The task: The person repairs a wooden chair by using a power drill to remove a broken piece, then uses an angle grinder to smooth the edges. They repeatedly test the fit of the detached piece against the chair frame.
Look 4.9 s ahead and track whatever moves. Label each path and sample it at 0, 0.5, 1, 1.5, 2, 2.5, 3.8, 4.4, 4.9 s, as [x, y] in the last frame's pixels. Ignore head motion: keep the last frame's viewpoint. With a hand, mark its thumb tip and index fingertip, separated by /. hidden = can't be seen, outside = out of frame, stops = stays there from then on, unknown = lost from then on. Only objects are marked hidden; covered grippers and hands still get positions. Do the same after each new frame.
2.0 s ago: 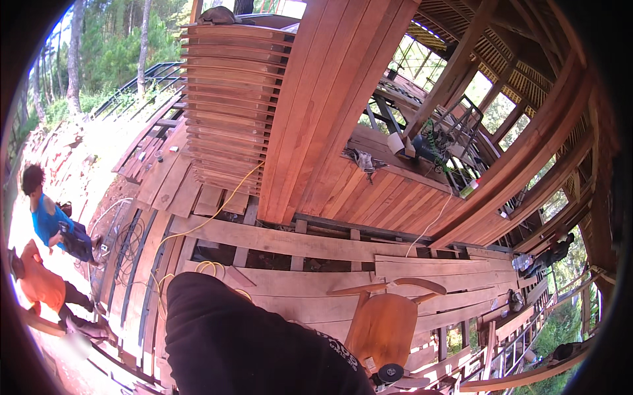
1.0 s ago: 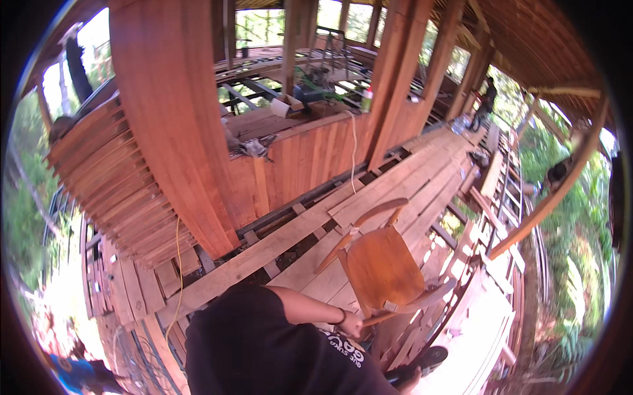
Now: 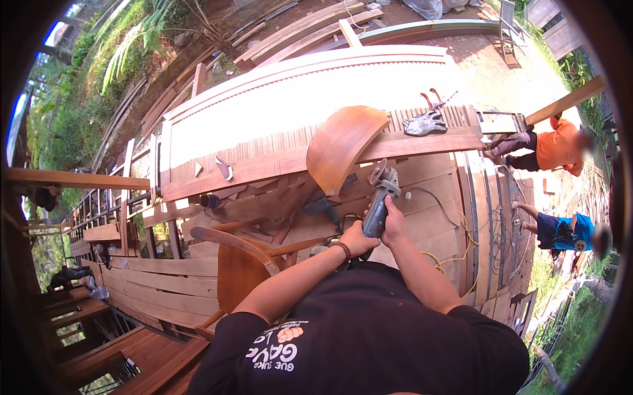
corded angle grinder: [381, 200] [419, 190] [435, 170] [432, 172] [412, 163] [408, 165] [408, 155] stops
curved wooden chair backrest: [341, 145] [341, 145] [345, 140] [337, 135] [332, 137] stops
left hand: [377, 242]/[364, 229] [416, 222]/[400, 211] [369, 160]/[362, 130] [334, 141]/[342, 126] [332, 138]/[336, 126] [331, 134]/[336, 125] stops
right hand: [391, 195]/[375, 201] [425, 182]/[412, 188] [430, 164]/[430, 163] [422, 174]/[426, 169] [403, 166]/[408, 161] [400, 168]/[407, 161] [402, 159]/[412, 154] stops

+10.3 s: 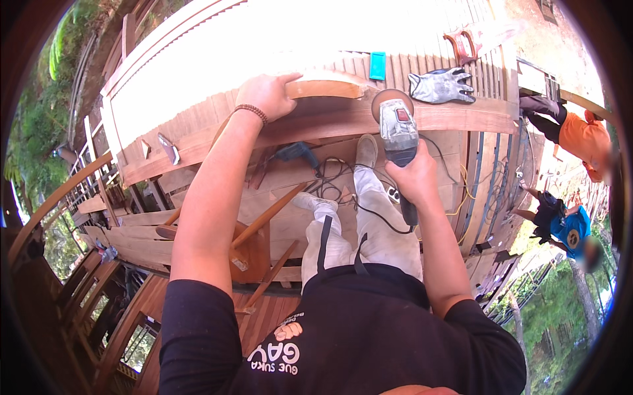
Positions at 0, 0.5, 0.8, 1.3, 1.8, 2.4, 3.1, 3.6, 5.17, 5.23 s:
corded angle grinder: [401, 153] [411, 157] [402, 156] [413, 149] [414, 141] [420, 133] [428, 124] [421, 131] [389, 160] [396, 161]
right hand: [388, 161]/[408, 147] [397, 163]/[415, 152] [391, 163]/[407, 148] [398, 156]/[412, 140] [405, 149]/[420, 129] [412, 142]/[422, 118] [424, 138]/[433, 109] [417, 141]/[426, 114] [376, 164]/[390, 152] [380, 164]/[395, 152]

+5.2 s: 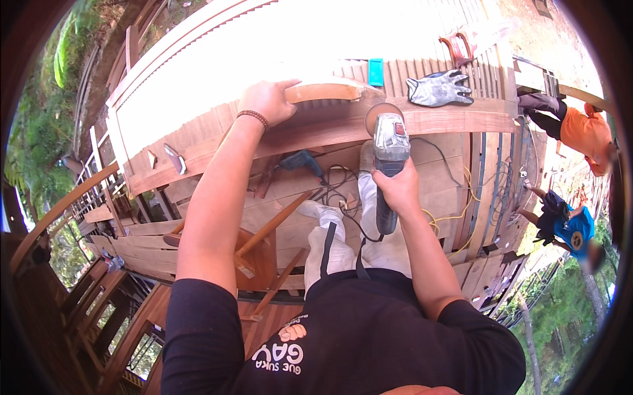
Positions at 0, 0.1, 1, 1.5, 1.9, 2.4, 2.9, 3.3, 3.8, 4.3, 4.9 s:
corded angle grinder: [390, 165] [397, 165] [412, 147] [449, 167] [427, 171] [439, 180] [421, 182] [413, 175] [395, 163] [396, 158] [392, 156]
curved wooden chair backrest: [294, 93] [294, 93] [294, 94] [305, 107] [287, 88] [305, 91] [308, 95] [302, 97] [293, 106] stops
left hand: [289, 101]/[297, 81] [288, 101]/[297, 81] [288, 105]/[295, 85] [294, 124]/[306, 99] [270, 93]/[281, 74] [282, 109]/[289, 85] [289, 114]/[293, 90] [293, 114]/[300, 89] [300, 114]/[306, 92] stops
right hand: [377, 170]/[391, 157] [381, 169]/[396, 157] [401, 152]/[412, 139] [435, 166]/[447, 151] [413, 167]/[422, 158] [426, 179]/[436, 171] [415, 183]/[418, 170] [406, 177]/[409, 171] [386, 164]/[389, 161] [387, 155]/[390, 157] [382, 153]/[384, 155]

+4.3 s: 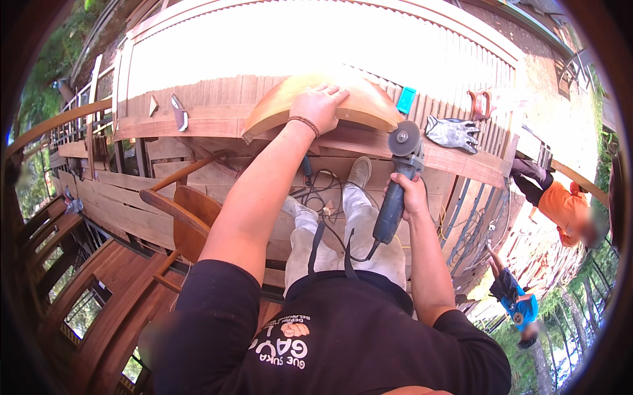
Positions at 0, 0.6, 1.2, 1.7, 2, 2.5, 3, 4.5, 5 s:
corded angle grinder: [400, 180] [398, 177] [394, 181] [424, 195] [437, 166] [436, 129] [432, 119] hidden [434, 142]
curved wooden chair backrest: [322, 101] [322, 100] [324, 100] [321, 65] [302, 52] [321, 81] [251, 198] [170, 332] [237, 327]
left hand: [331, 112]/[344, 94] [332, 112]/[343, 94] [332, 112]/[343, 95] [314, 66]/[324, 56] [306, 55]/[308, 49] [315, 82]/[324, 61] [248, 216]/[229, 185] [189, 347]/[171, 344] [225, 310]/[223, 312]
right hand: [393, 175]/[394, 177] [390, 171]/[390, 174] [385, 177]/[388, 176] [413, 192]/[415, 190] [419, 166]/[425, 163] [421, 126]/[427, 124] [419, 121]/[441, 115] [167, 327]/[160, 302] [246, 324]/[221, 323]

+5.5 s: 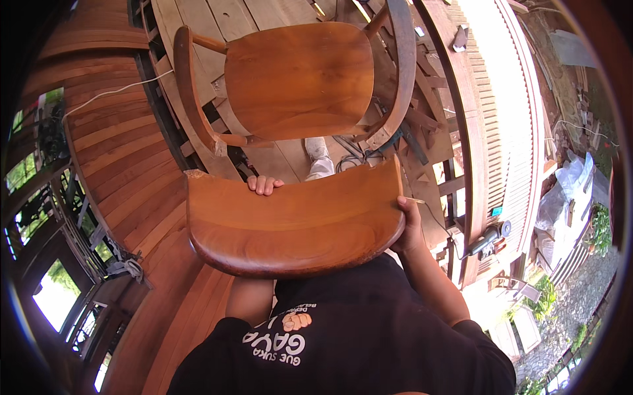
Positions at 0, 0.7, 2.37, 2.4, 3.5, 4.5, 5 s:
curved wooden chair backrest: [297, 224] [300, 194] [298, 184] [297, 185] [299, 187] [293, 180] [303, 185]
left hand: [247, 187]/[252, 186] [258, 167]/[265, 172] [255, 173]/[262, 174] [255, 174]/[261, 174] [252, 176]/[261, 176] [252, 173]/[263, 172] [255, 176]/[261, 171]
right hand: [403, 192]/[375, 184] [398, 174]/[383, 174] [395, 157]/[388, 169] [395, 158]/[388, 169] [419, 133]/[393, 137] [390, 140]/[387, 134] [409, 125]/[384, 131]

